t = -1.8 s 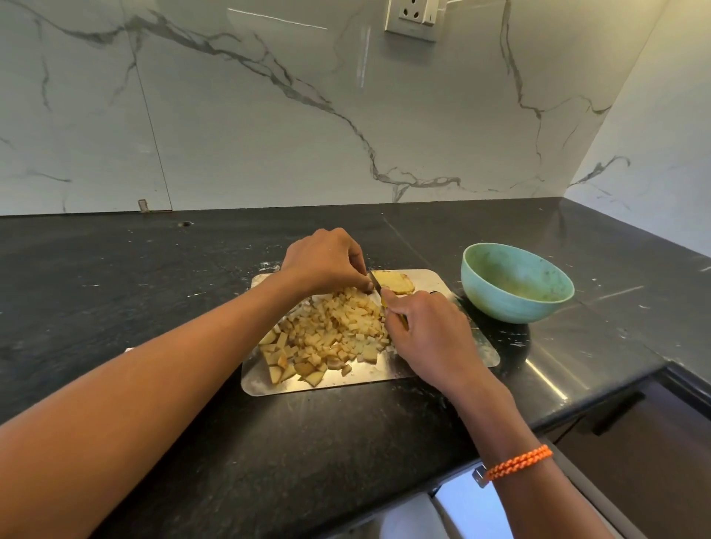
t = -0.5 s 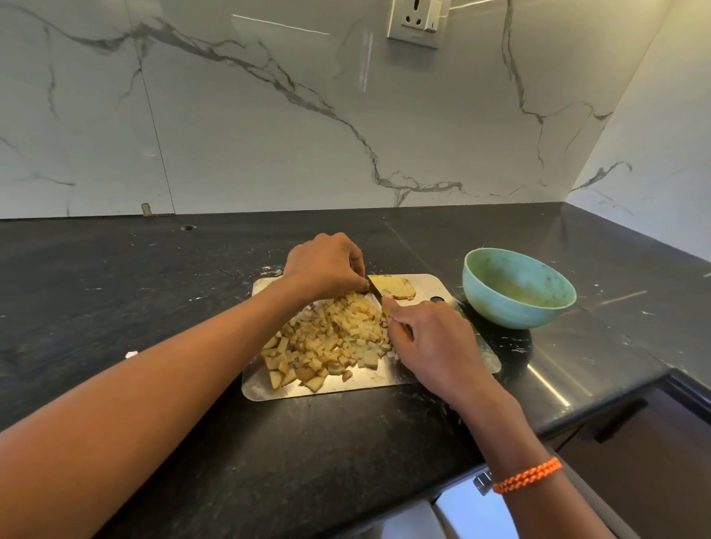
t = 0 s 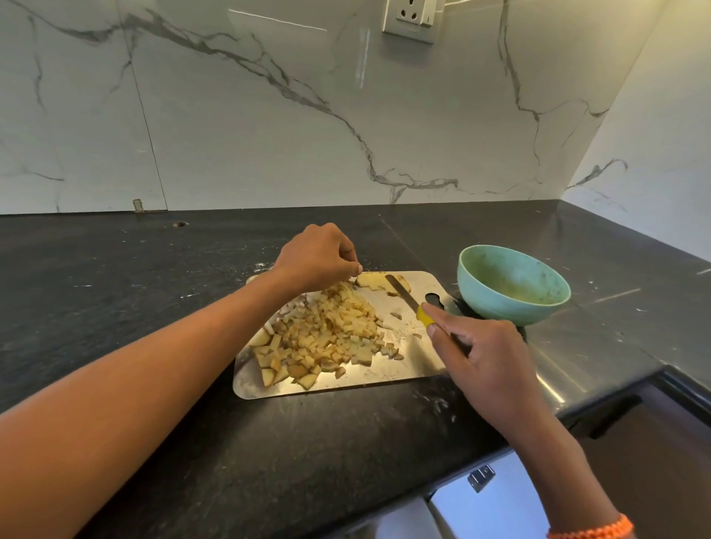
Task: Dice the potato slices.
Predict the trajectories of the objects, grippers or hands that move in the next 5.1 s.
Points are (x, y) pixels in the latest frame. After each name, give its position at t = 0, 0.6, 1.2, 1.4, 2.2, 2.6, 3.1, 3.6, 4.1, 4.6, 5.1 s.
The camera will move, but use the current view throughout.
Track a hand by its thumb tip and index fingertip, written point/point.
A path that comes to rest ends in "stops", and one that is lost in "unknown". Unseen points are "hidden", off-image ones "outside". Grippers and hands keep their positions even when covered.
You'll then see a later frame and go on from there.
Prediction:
yellow-handled knife: (418, 309) (430, 296) (422, 297) (419, 296) (394, 314) (404, 309) (412, 306) (444, 295) (424, 306) (410, 294) (425, 332)
potato slice: hidden (271, 281) (271, 281) (271, 281) (271, 281) (266, 295) (278, 284) (411, 282) (416, 299) (408, 288) (410, 293)
potato slice cut into strips: (378, 282) (393, 285) (384, 304) (384, 304) hidden hidden hidden hidden hidden hidden hidden
left hand: (361, 265)/(355, 271) (374, 273)/(392, 260) (355, 246)/(375, 260) (356, 250)/(375, 257) (341, 253)/(359, 263) (281, 296)/(295, 275) (281, 264)/(296, 259) (398, 256)/(408, 251) (409, 292)/(394, 280) (411, 294)/(393, 275) (407, 294)/(389, 276)
right hand: (435, 325)/(427, 298) (442, 307)/(438, 287) (438, 308)/(432, 287) (427, 304)/(425, 283) (411, 330)/(403, 302) (420, 322)/(412, 297) (430, 315)/(424, 292) (456, 305)/(456, 284) (429, 318)/(425, 286) (416, 309)/(410, 282) (435, 353)/(425, 318)

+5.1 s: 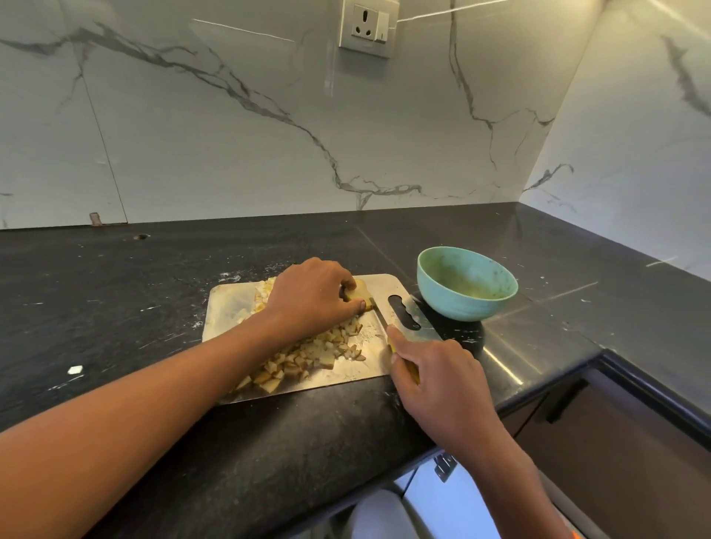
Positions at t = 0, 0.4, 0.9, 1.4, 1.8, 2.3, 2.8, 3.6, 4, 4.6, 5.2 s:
yellow-handled knife: (384, 331) (383, 299) (365, 296) (377, 324) (383, 331) (371, 293) (366, 309) (361, 294) (356, 296) (389, 335) (365, 303)
potato slice: (359, 293) (351, 291) (348, 291) (350, 292) (353, 292) (347, 291) (351, 291) (344, 287) (347, 289) (353, 292) (342, 294)
left hand: (369, 296)/(353, 280) (368, 294)/(349, 277) (368, 290)/(352, 276) (368, 295)/(351, 277) (367, 297)/(350, 286) (365, 295)/(347, 284) (363, 295)/(348, 285) (363, 293)/(346, 286) (361, 293)/(347, 285) (363, 294)/(347, 285) (347, 282)/(344, 279)
right hand: (394, 350)/(384, 318) (386, 312)/(383, 283) (373, 302)/(366, 282) (387, 347)/(378, 316) (387, 346)/(380, 315) (375, 297)/(371, 274) (376, 329)/(367, 303) (364, 298)/(358, 281) (365, 307)/(356, 289) (395, 351)/(387, 323) (369, 308)/(364, 285)

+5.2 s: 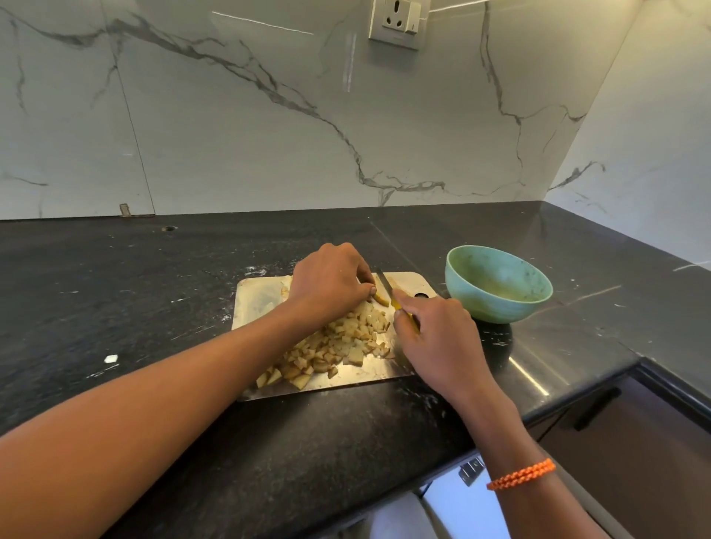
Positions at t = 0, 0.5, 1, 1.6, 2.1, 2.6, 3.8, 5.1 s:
yellow-handled knife: (394, 301) (390, 302) (411, 330) (391, 303) (387, 300) (413, 328) (425, 292) (410, 286)
potato slice: (380, 292) (394, 289) (394, 291) (393, 288) (396, 290) (398, 291) (396, 290) (393, 285)
left hand: (374, 279)/(371, 276) (384, 285)/(380, 280) (387, 283)/(380, 278) (364, 271)/(364, 272) (385, 281)/(380, 277) (390, 281)/(383, 279) (386, 289)/(407, 279) (395, 281)/(375, 280)
right hand: (399, 307)/(394, 282) (399, 318)/(387, 297) (418, 352)/(409, 323) (398, 317)/(390, 289) (397, 319)/(386, 302) (423, 353)/(410, 322) (435, 304)/(428, 278) (414, 304)/(412, 274)

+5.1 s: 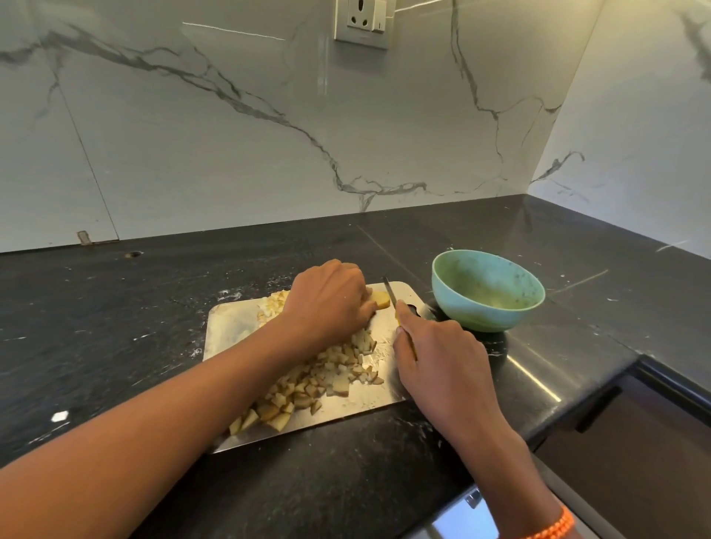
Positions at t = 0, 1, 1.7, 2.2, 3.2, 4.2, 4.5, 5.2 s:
yellow-handled knife: (394, 302) (411, 330) (380, 305) (398, 328) (377, 310) (364, 305) (383, 327) (363, 310)
left hand: (380, 295)/(359, 294) (376, 292)/(364, 286) (373, 294)/(361, 286) (374, 293)/(362, 285) (369, 295)/(357, 288) (356, 292)/(352, 287) (360, 291)/(351, 283) (351, 290)/(346, 285)
right hand: (400, 322)/(396, 288) (418, 354)/(409, 315) (388, 329)/(381, 312) (408, 350)/(394, 316) (387, 334)/(376, 308) (374, 327)/(363, 298) (395, 351)/(382, 319) (374, 327)/(362, 303)

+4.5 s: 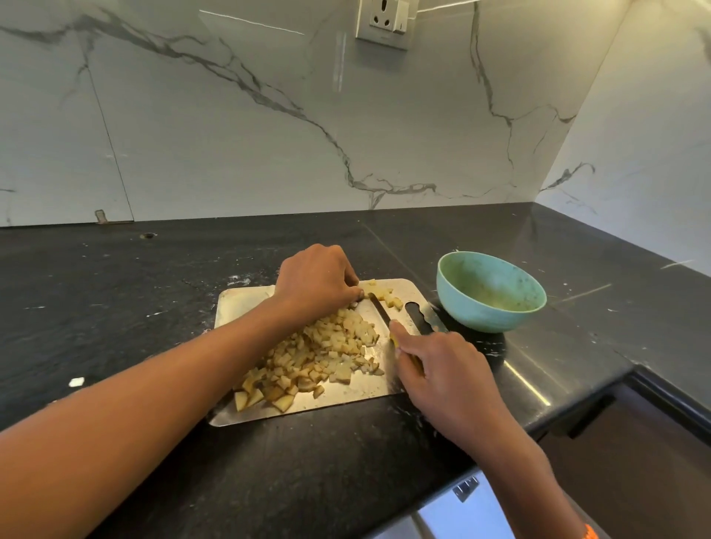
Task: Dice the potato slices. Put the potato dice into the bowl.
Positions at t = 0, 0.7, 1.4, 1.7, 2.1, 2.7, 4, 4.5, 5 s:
yellow-handled knife: (387, 320) (367, 302) (367, 306) (362, 304) (375, 321) (405, 305) hidden (410, 194) (410, 194)
pile of diced potato: (312, 355) (312, 355) (312, 355) (312, 355) (312, 355) (312, 355) (312, 355) (297, 364) (298, 364)
left hand: (365, 285)/(358, 277) (357, 284)/(352, 278) (338, 271)/(342, 273) (340, 279)/(343, 280) (346, 281)/(342, 283) (346, 268)/(360, 264) (300, 252)/(329, 254) (235, 278)/(261, 252) (243, 276)/(265, 261)
right hand: (398, 344)/(386, 312) (379, 320)/(368, 296) (374, 316)/(367, 288) (372, 317)/(363, 291) (388, 337)/(375, 307) (417, 315)/(407, 292) (369, 268)/(343, 262) (298, 279)/(268, 268) (339, 288)/(324, 286)

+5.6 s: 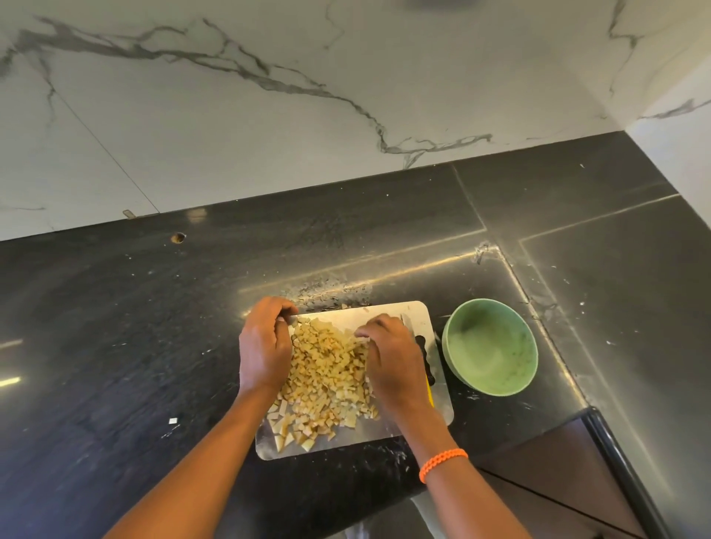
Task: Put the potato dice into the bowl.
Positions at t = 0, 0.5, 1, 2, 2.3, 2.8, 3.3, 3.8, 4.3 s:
pile of diced potato: (321, 380) (321, 380) (321, 380) (335, 364) (337, 364) (332, 369) (341, 367) (329, 374) (330, 379)
left hand: (275, 320)/(294, 313) (278, 320)/(296, 314) (275, 321)/(294, 313) (278, 337)/(294, 316) (282, 340)/(300, 319) (296, 340)/(312, 326) (312, 336)/(325, 323) (286, 332)/(302, 319) (297, 333)/(309, 321)
right hand: (377, 335)/(358, 331) (353, 318)/(348, 308) (365, 342)/(354, 320) (293, 443)/(286, 416) (291, 436)/(269, 423) (359, 361)/(356, 345) (366, 347)/(362, 329) (339, 328)/(330, 311) (335, 355)/(332, 349)

